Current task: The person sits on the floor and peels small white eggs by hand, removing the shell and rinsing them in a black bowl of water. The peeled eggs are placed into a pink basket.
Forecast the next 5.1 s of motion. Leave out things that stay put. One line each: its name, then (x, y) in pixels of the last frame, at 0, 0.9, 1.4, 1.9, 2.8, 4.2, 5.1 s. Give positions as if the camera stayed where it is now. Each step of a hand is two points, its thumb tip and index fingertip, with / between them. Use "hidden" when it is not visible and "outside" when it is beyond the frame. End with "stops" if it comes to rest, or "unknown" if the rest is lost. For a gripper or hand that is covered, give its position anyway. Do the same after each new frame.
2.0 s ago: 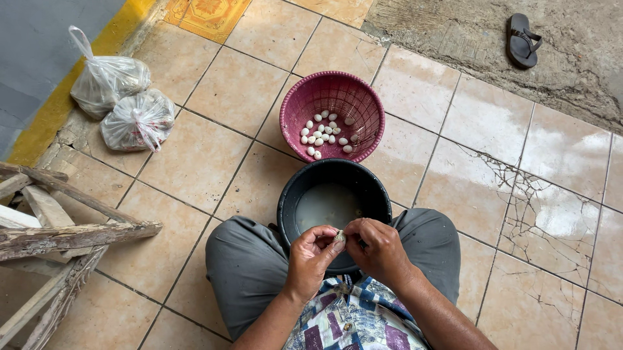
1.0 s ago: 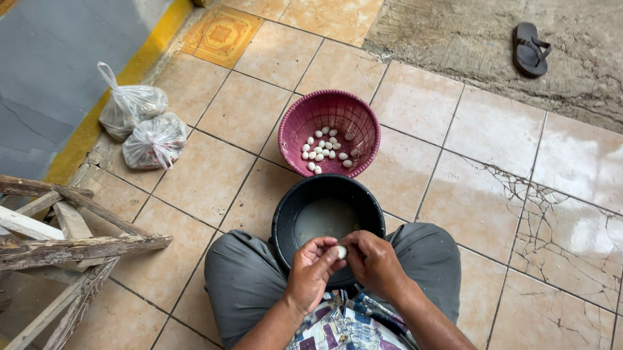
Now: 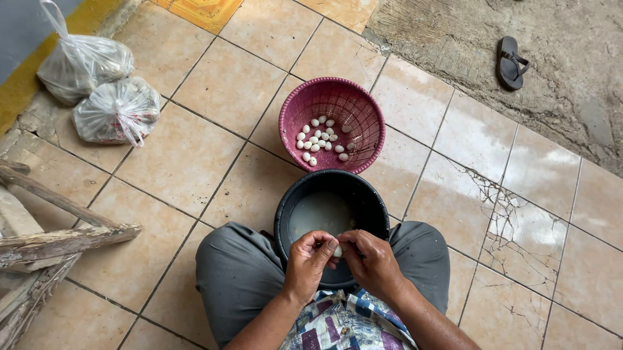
small white egg: (337, 250) (332, 238) (338, 237) (336, 237) (338, 235) (352, 267) (335, 243)
left hand: (334, 241)/(336, 241) (328, 240)/(332, 228) (329, 238)/(334, 227) (340, 247)/(336, 230) (342, 244)/(337, 230) (351, 269)/(356, 248) (333, 244)/(331, 234)
right hand: (343, 246)/(342, 239) (342, 241)/(342, 232) (347, 237)/(348, 231) (348, 243)/(348, 231) (346, 235)/(345, 224) (369, 269)/(369, 267) (349, 251)/(350, 243)

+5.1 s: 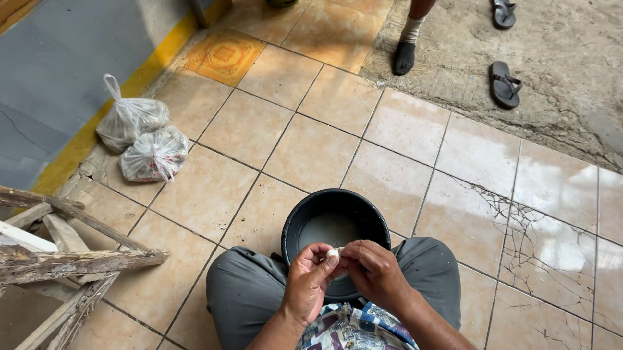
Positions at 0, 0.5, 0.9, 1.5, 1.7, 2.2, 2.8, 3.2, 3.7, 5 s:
small white egg: (333, 255) (333, 247) (339, 247) (304, 248) (302, 265) (316, 256) (319, 250) (320, 246) (318, 260) (322, 268)
small white egg: hidden hidden hidden hidden hidden hidden (325, 246) (334, 236) (335, 250) (340, 260)
left hand: (332, 257)/(330, 248) (337, 250)/(331, 246) (339, 249)/(340, 241) (303, 254)/(309, 240) (302, 251)/(308, 246) (321, 251)/(328, 238) (330, 240)/(331, 232) (339, 235)/(336, 229) (336, 252)/(339, 247) (336, 263)/(343, 254)
right hand: (345, 262)/(345, 252) (343, 255)/(338, 240) (349, 248)/(350, 243) (362, 235)/(359, 229) (347, 240)/(341, 234) (332, 276)/(326, 271) (323, 240)/(322, 238) (339, 236)/(340, 233) (345, 251)/(348, 246) (351, 252)/(352, 250)

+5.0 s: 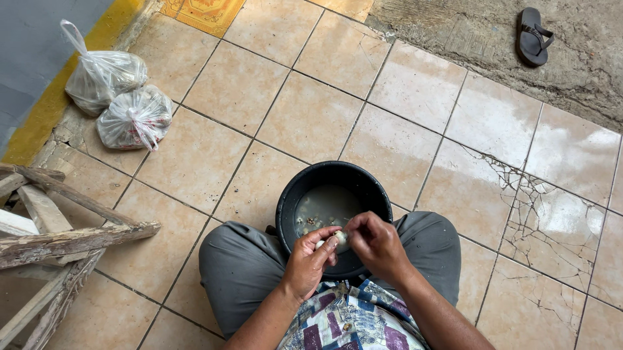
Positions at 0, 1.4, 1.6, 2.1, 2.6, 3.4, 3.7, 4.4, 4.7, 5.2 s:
small white egg: (340, 237) (333, 238) (334, 237) (341, 244) (336, 242) hidden hidden (323, 239) (306, 222) (299, 204)
left hand: (335, 240)/(342, 230) (329, 242)/(331, 231) (333, 243)/(332, 233) (344, 252)/(340, 242) (340, 251)/(341, 230) (324, 235)/(330, 234) (328, 235)/(334, 237) (319, 236)/(334, 230) (308, 222)/(320, 216) (308, 216)/(327, 209)
right hand: (351, 230)/(352, 228) (355, 229)/(348, 220) (346, 241)/(345, 232) (352, 238)/(351, 233) (352, 240)/(351, 236) (336, 242)/(334, 233) (334, 248)/(335, 234) (360, 219)/(357, 216) (347, 226)/(343, 220) (324, 213)/(321, 207)

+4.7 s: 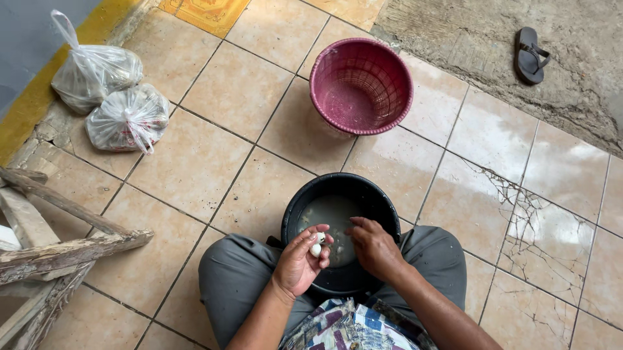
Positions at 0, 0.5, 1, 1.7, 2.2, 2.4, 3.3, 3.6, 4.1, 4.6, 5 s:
pink plastic basket: (361, 87) (361, 87) (361, 87) (360, 84) (332, 127) stops
small white egg: (315, 250) (320, 251) (320, 251) (319, 251) hidden hidden (340, 164) stops
small white egg: (319, 237) (323, 235) (324, 237) (322, 235) (324, 159) (326, 165) (314, 122) stops
small white egg: hidden hidden hidden hidden hidden hidden hidden hidden (336, 231) (340, 245) (341, 249)
left hand: (314, 234)/(325, 228) (314, 228)/(332, 220) (322, 232)/(333, 224) (321, 232)/(328, 226) (323, 138)/(322, 133) (322, 170)/(320, 157) (313, 239)/(313, 228) (316, 240)/(316, 229) (321, 233)/(322, 222) (343, 247)/(342, 236) (337, 249)/(342, 237)
right hand: (353, 239)/(350, 232) (331, 225)/(328, 219) (328, 230)/(326, 225) (352, 129)/(345, 121) (380, 211)/(378, 204) (358, 243)/(355, 234) (341, 228)/(341, 213) (325, 216)/(326, 208) (333, 228)/(324, 221) (350, 244)/(349, 237) (350, 247)/(350, 244)

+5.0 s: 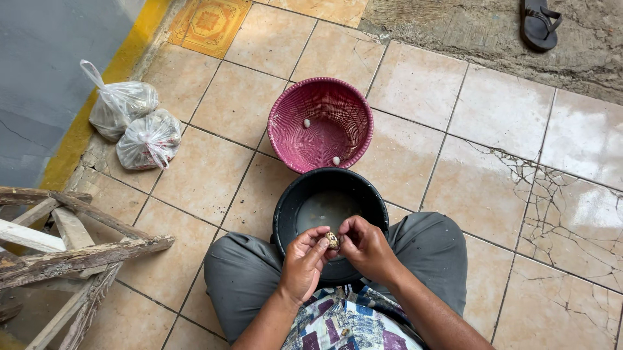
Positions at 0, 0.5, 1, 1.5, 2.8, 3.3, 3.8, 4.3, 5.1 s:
small white egg: (332, 240) (329, 243) (332, 247) (330, 247) (340, 249) (340, 252) (332, 254) (333, 248) (325, 246)
left hand: (326, 241)/(331, 229) (328, 249)/(330, 234) (329, 254)/(331, 237) (331, 256)/(331, 241) (334, 249)/(339, 241) (334, 254)/(338, 243) (324, 258)/(328, 242) (329, 257)/(327, 250) (317, 252)/(316, 238)
right hand: (341, 238)/(341, 235) (334, 247)/(332, 238) (334, 247)/(333, 241) (332, 253)/(330, 245) (345, 248)/(343, 237) (345, 246)/(344, 240) (352, 232)/(348, 231) (338, 249)/(339, 242) (350, 236)/(345, 230)

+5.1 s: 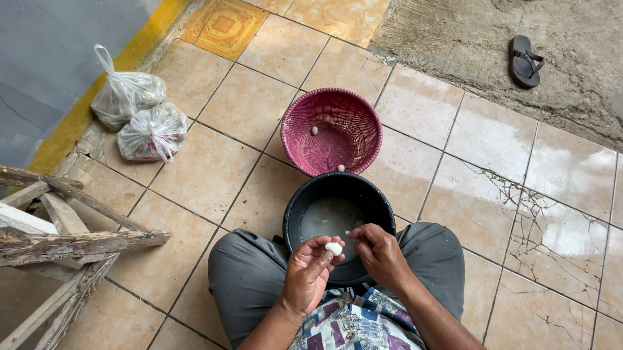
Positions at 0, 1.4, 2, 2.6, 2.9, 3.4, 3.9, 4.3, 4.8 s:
small white egg: (333, 249) (341, 248) (341, 244) (357, 247) (350, 242) (323, 169) (337, 134) stops
left hand: (328, 253)/(328, 240) (339, 256)/(343, 242) (336, 248)/(338, 238) (357, 256)/(352, 245) (342, 240)/(348, 230) (327, 170)/(321, 158) (322, 242)/(322, 233) (303, 215)/(293, 203) (301, 206)/(294, 195)
right hand: (359, 240)/(353, 235) (355, 251)/(355, 245) (348, 257)/(351, 244) (365, 245)/(370, 238) (366, 244)/(365, 241) (345, 257)/(341, 251) (333, 216)/(334, 209) (343, 243)/(341, 231) (335, 235)/(334, 222)

